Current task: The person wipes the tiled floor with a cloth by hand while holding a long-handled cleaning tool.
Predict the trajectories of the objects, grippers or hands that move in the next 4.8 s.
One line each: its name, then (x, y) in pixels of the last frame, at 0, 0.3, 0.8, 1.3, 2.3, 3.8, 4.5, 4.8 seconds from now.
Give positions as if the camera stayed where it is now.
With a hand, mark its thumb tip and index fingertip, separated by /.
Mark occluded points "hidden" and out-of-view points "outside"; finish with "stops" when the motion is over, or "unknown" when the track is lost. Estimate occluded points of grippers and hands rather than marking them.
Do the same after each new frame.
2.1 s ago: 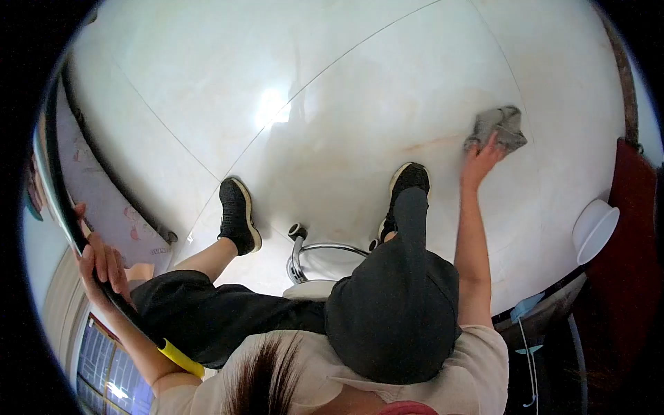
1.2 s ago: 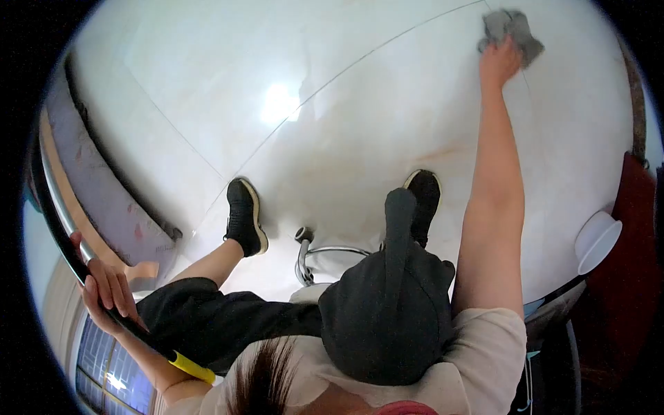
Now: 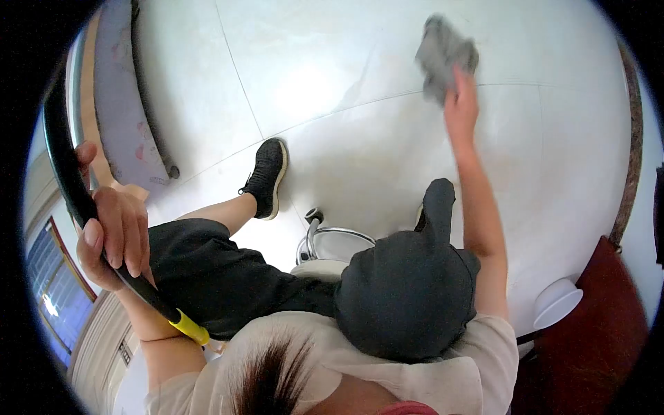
grey cleaning cloth: (444, 57) (395, 104) (421, 98) (426, 172) (227, 179) (510, 181) (516, 35) (505, 153)
long black and yellow floor scraper: (79, 202) (83, 208) (52, 266) (104, 275) (69, 219) (85, 154) (79, 140) (80, 150)
left hand: (91, 220)/(96, 136) (91, 221)/(97, 137) (45, 279)/(36, 202) (57, 286)/(46, 250) (55, 231)/(52, 174) (84, 168)/(98, 119) (84, 143)/(91, 109) (85, 152)/(91, 145)
right hand: (451, 89)/(455, 66) (400, 134)/(390, 114) (435, 110)/(438, 87) (484, 215)/(467, 161) (270, 196)/(217, 137) (501, 177)/(521, 180) (518, 45)/(530, 30) (496, 159)/(516, 155)

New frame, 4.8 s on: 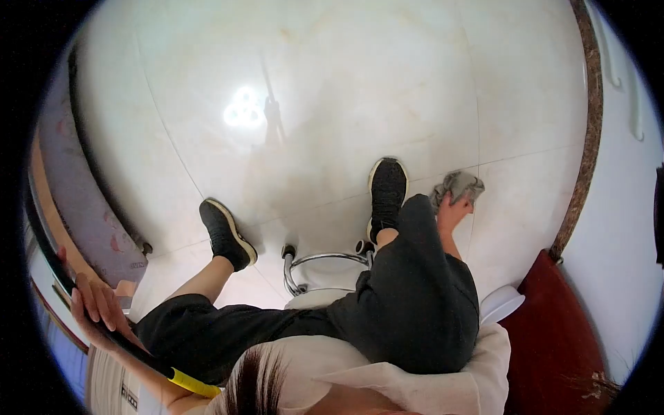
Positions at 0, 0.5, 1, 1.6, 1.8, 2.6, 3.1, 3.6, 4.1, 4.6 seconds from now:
grey cleaning cloth: (458, 189) (423, 31) (462, 112) (347, 124) (347, 158) (399, 135) (358, 21) (316, 178) (317, 51) (355, 55)
long black and yellow floor scraper: (71, 288) (70, 286) (71, 283) (69, 287) (70, 290) (70, 299) (65, 298) (68, 303) (70, 315) (74, 321)
left hand: (76, 287)/(79, 281) (75, 291)/(59, 248) (77, 288)/(63, 245) (74, 287)/(61, 241) (77, 292)/(62, 246) (77, 301)/(61, 258) (73, 301)/(58, 251) (76, 310)/(61, 264) (78, 320)/(61, 274) (82, 327)/(64, 285)
right hand: (448, 195)/(468, 190) (427, 32)/(444, 20) (456, 115)/(479, 109) (374, 157)/(360, 135) (370, 176)/(353, 174) (411, 164)/(399, 154) (375, 14)/outside (338, 197)/(315, 189) (336, 55)/(325, 35) (366, 60)/(357, 50)

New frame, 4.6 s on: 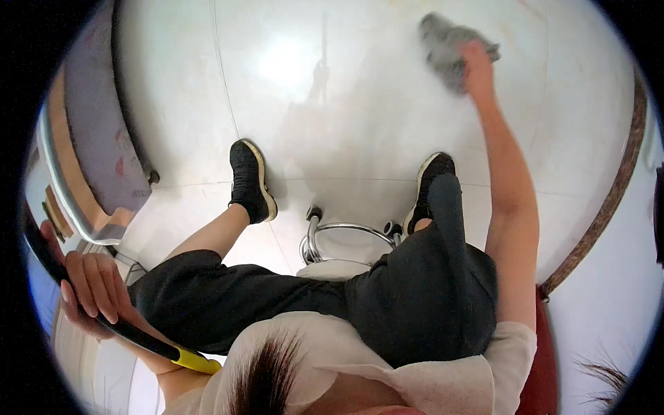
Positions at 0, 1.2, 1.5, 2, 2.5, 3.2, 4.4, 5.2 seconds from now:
grey cleaning cloth: (454, 50) (317, 108) (326, 94) (335, 101) (354, 94) (182, 148) (254, 128) (246, 134)
long black and yellow floor scraper: (58, 272) (60, 298) (62, 300) hidden (75, 316) (74, 299) (47, 275) hidden
left hand: (69, 281)/(51, 215) (63, 303)/(49, 250) (69, 307)/(52, 252) unknown
right hand: (464, 59)/(457, 46) (333, 118)/(322, 108) (344, 95)/(323, 92) (359, 103)/(348, 92) (415, 115)/(398, 83) (185, 133)/(162, 126) (273, 140)/(264, 141) (267, 144)/(255, 146)

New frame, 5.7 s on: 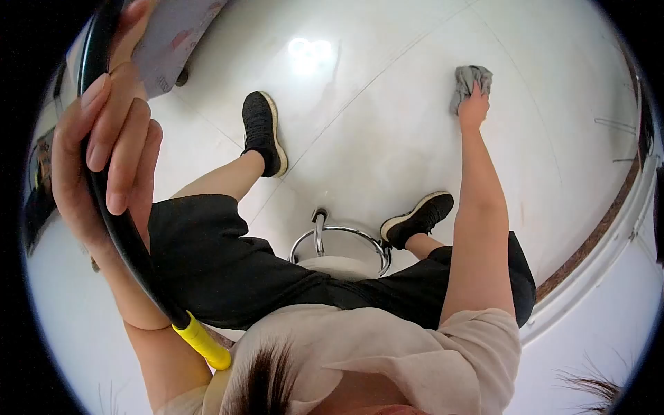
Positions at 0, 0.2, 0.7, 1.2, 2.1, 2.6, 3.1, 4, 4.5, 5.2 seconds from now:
grey cleaning cloth: (471, 86) (371, 75) (458, 74) (431, 89) (401, 97) (385, 112) (386, 129) (385, 129) (438, 92) (425, 84)
long black and yellow floor scraper: (91, 119) (89, 121) (93, 147) (177, 108) outside (284, 35) (349, 155) (357, 129) (284, 70) (234, 31)
left hand: (95, 84)/(115, 92) (91, 93)/(121, 78) (102, 145)/(127, 81) (200, 106)/(232, 49) (332, 0)/outside (322, 27)/(317, 16) (366, 158)/(371, 126) (369, 129)/(383, 104) (300, 80)/(293, 41) (250, 42)/(239, 6)
right hand: (468, 96)/(469, 81) (378, 98)/(373, 86) (455, 84)/(456, 73) (429, 108)/(429, 96) (399, 114)/(396, 99) (384, 133)/(380, 122) (378, 150)/(373, 136) (377, 149)/(372, 138) (431, 107)/(430, 98) (421, 103)/(418, 94)

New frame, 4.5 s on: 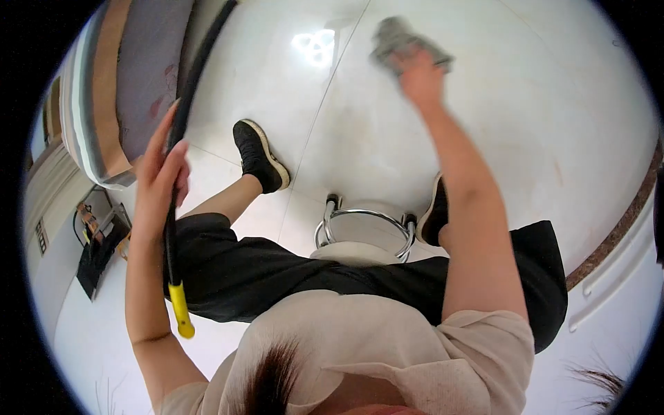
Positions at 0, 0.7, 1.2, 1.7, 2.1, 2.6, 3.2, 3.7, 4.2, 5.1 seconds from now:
grey cleaning cloth: (407, 47) (386, 44) (336, 65) (426, 33) (292, 172) (289, 160) (318, 46) (247, 107) (258, 45) outside
long black and yellow floor scraper: (174, 140) (121, 157) (88, 218) (115, 259) (115, 263) (89, 294) (59, 225) (67, 183) (70, 177) (76, 168)
left hand: (183, 144)/(176, 110) (125, 165)/(120, 131) (77, 206)/(71, 165) (88, 265)/(69, 222) (82, 283)/(63, 242) (83, 313)/(61, 273) (56, 230)/(54, 202) unknown
right hand: (404, 66)/(402, 57) (389, 67)/(384, 58) (348, 90)/(341, 77) (426, 49)/(429, 23) (310, 184)/(289, 162) (306, 174)/(289, 152) (334, 59)/(325, 49) (266, 108)/(255, 103) unknown

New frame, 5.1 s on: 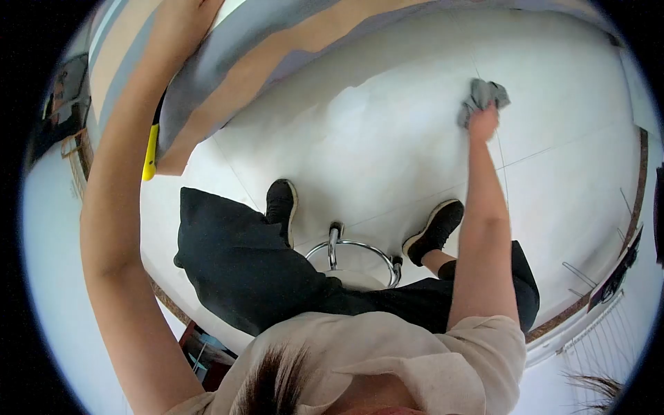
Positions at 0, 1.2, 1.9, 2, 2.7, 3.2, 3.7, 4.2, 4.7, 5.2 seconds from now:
grey cleaning cloth: (482, 101) (426, 83) (506, 137) (473, 151) (494, 157) (527, 187) (464, 290) (400, 310) (392, 305) (442, 277)
long black and yellow floor scraper: (158, 114) outside outside outside outside outside outside hidden (596, 364) (611, 272)
right hand: (472, 107)/(480, 97) (436, 105)/(430, 88) (513, 155)/(510, 138) (480, 170)/(476, 156) (491, 178)/(493, 170) (519, 204)/(525, 193) (450, 302)/(465, 295) (393, 311)/(403, 314) (388, 298)/(394, 310) (442, 268)/(449, 281)

